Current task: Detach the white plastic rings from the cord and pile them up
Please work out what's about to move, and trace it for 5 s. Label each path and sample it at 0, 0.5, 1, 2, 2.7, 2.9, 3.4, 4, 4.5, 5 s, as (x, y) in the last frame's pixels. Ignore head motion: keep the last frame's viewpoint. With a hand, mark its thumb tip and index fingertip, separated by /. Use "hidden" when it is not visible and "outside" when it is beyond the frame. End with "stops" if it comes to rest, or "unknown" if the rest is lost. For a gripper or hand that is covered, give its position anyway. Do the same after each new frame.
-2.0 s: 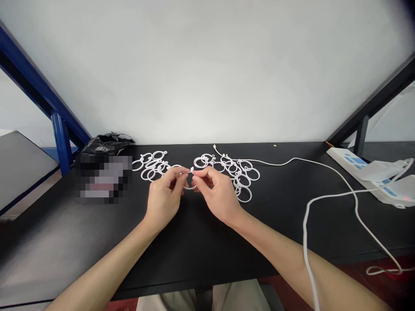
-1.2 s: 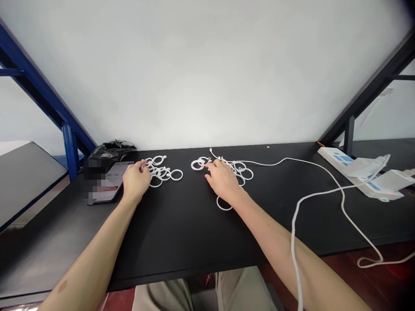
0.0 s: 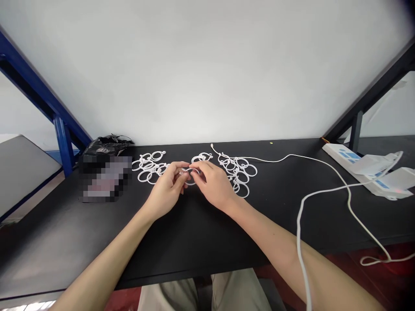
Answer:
white plastic ring: hidden hidden hidden (187, 166) (189, 166) (189, 168) (170, 158) (154, 158) hidden hidden
white plastic ring: hidden hidden hidden hidden (194, 174) (194, 174) (194, 174) (195, 174) (186, 168) (188, 170)
left hand: (188, 172)/(189, 166) (189, 171)/(184, 176) (187, 172)/(185, 177) (187, 166)/(184, 161) (184, 164)/(183, 165) (184, 166)/(185, 167) (165, 156)/(164, 156) (156, 155)/(154, 153) (185, 164)/(181, 163) (185, 167)/(184, 170)
right hand: (194, 172)/(190, 170) (193, 172)/(193, 176) (192, 171)/(190, 176) (194, 173)/(190, 174) (194, 168)/(192, 162) (195, 169)/(191, 165) (201, 163)/(197, 160) (198, 177)/(197, 181) (192, 172)/(189, 172) (194, 169)/(191, 169)

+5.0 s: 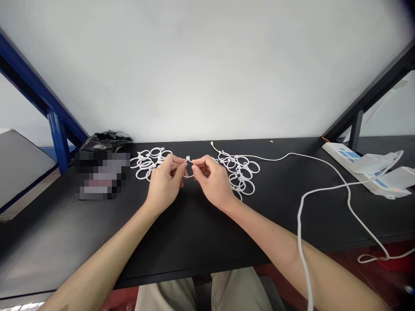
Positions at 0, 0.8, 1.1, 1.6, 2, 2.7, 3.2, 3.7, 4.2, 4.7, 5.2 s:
white plastic ring: (188, 168) (151, 156) hidden hidden hidden hidden hidden hidden hidden hidden hidden
white plastic ring: hidden (209, 162) (203, 161) (189, 165) (191, 166) (156, 156) hidden hidden hidden hidden hidden
white plastic ring: hidden hidden hidden hidden hidden hidden (212, 161) (202, 165) (191, 174) (190, 168) (192, 173)
left hand: (185, 164)/(184, 168) (152, 151)/(149, 157) (148, 148)/(150, 153) (186, 161)/(182, 160) (187, 164)/(186, 165) (157, 154)/(157, 155) (170, 158)/(171, 160) (190, 166)/(192, 168) (189, 166)/(191, 166) (182, 165)/(182, 165) (187, 167)/(189, 167)
right hand: (194, 167)/(192, 166) (211, 168)/(209, 170) (206, 165)/(203, 168) (194, 166)/(196, 161) (195, 163)/(195, 165) (217, 160)/(221, 158) (214, 166)/(211, 169) (197, 168)/(193, 165) (201, 162)/(201, 152) (192, 168)/(193, 166) (195, 168)/(193, 170)

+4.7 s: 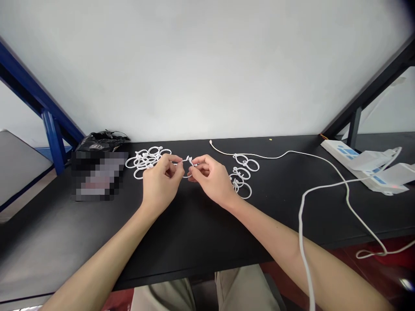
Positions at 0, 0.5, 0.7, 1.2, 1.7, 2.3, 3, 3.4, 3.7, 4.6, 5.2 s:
white plastic ring: (188, 168) (190, 172) (177, 159) hidden hidden hidden hidden hidden hidden hidden hidden
white plastic ring: hidden hidden hidden (200, 160) (186, 165) (188, 172) (164, 155) hidden hidden hidden hidden
white plastic ring: hidden hidden hidden hidden hidden hidden (216, 173) (206, 172) (199, 165) (187, 170) (162, 156)
white plastic ring: (241, 160) (241, 160) (241, 160) (241, 160) (241, 160) (241, 160) (241, 160) (241, 160) (241, 160) (241, 160) (228, 156)
left hand: (181, 164)/(181, 164) (185, 166)/(188, 166) (172, 154)/(173, 154) (159, 154)/(158, 155) (181, 163)/(180, 158) (186, 167)/(186, 168) (161, 153)/(159, 154) (164, 156)/(163, 157) (196, 170)/(194, 175) (184, 166)/(184, 167) (164, 156)/(163, 156)
right hand: (191, 167)/(192, 165) (193, 168)/(192, 169) (196, 162)/(193, 160) (200, 168)/(200, 169) (192, 168)/(190, 161) (194, 170)/(190, 170) (215, 165)/(219, 168) (215, 167)/(216, 172) (207, 164)/(211, 169) (195, 169)/(188, 166) (221, 157)/(226, 156)

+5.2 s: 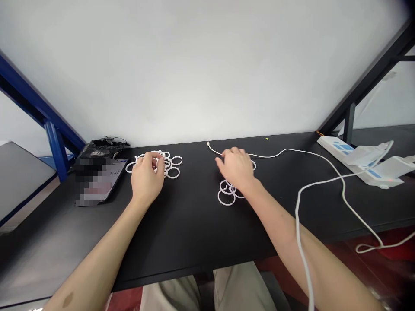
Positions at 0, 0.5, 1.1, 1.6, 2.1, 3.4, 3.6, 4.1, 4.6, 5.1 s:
white plastic ring: (224, 157) (213, 154) (185, 168) (183, 172) (152, 157) hidden hidden hidden hidden hidden
white plastic ring: (252, 165) (252, 165) (252, 165) (252, 165) (246, 166) (188, 174) (188, 175) (151, 160) hidden hidden
white plastic ring: hidden hidden hidden hidden hidden (232, 173) (232, 173) (231, 173) (205, 173) (185, 169)
left hand: (162, 159)/(161, 160) (176, 165)/(176, 163) (182, 166)/(182, 164) (182, 168)/(181, 169) (155, 156)/(154, 158) (184, 172)/(187, 171) (185, 174)/(188, 173) (157, 158)/(157, 159) (198, 178)/(196, 169) (184, 166)/(180, 166)
right hand: (218, 158)/(223, 157) (214, 158)/(211, 157) (189, 167)/(188, 164) (189, 170)/(182, 167) (247, 164)/(241, 163) (195, 172)/(191, 175) (195, 175)/(192, 177) (225, 171)/(233, 170) (200, 161)/(206, 168) (191, 171)/(190, 163)

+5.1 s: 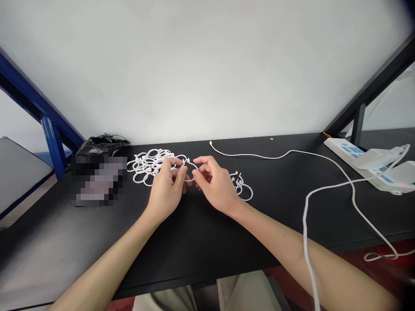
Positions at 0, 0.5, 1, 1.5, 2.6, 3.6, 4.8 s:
white plastic ring: (189, 170) (188, 175) (189, 180) (193, 169) (155, 161) hidden hidden
white plastic ring: hidden hidden hidden hidden (232, 181) (195, 168) (196, 169)
left hand: (187, 167)/(183, 167) (187, 171)/(181, 175) (187, 175)/(182, 181) (188, 168)/(185, 168) (162, 162)/(156, 155) (190, 169)/(190, 164) (189, 171)/(188, 167)
right hand: (194, 172)/(193, 164) (194, 174)/(190, 174) (194, 177)/(190, 180) (197, 167)/(197, 168) (225, 174)/(230, 170) (199, 167)/(203, 159) (201, 166)/(198, 164)

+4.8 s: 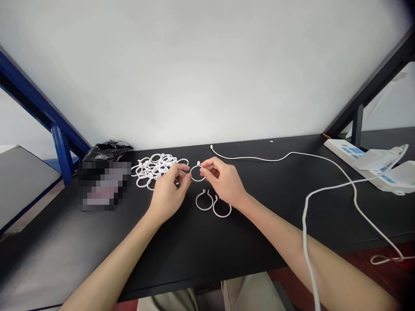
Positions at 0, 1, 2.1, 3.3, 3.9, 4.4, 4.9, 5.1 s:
white plastic ring: (197, 172) (156, 161) hidden hidden hidden hidden hidden hidden
white plastic ring: (204, 201) (207, 196) (193, 175) (149, 162) hidden hidden hidden hidden
white plastic ring: hidden hidden (235, 186) (229, 190) (201, 175) (193, 173) (194, 175) (193, 178)
left hand: (190, 174)/(189, 171) (160, 160)/(160, 162) (187, 172)/(188, 171) (154, 157)/(153, 159) (201, 181)/(198, 186) (185, 171)/(186, 169) (189, 173)/(190, 172) (191, 176)/(193, 175)
right hand: (202, 169)/(200, 168) (207, 189)/(211, 193) (198, 174)/(196, 172) (229, 180)/(228, 183) (208, 173)/(207, 171) (195, 176)/(200, 172) (198, 175)/(197, 174) (200, 178)/(197, 178)

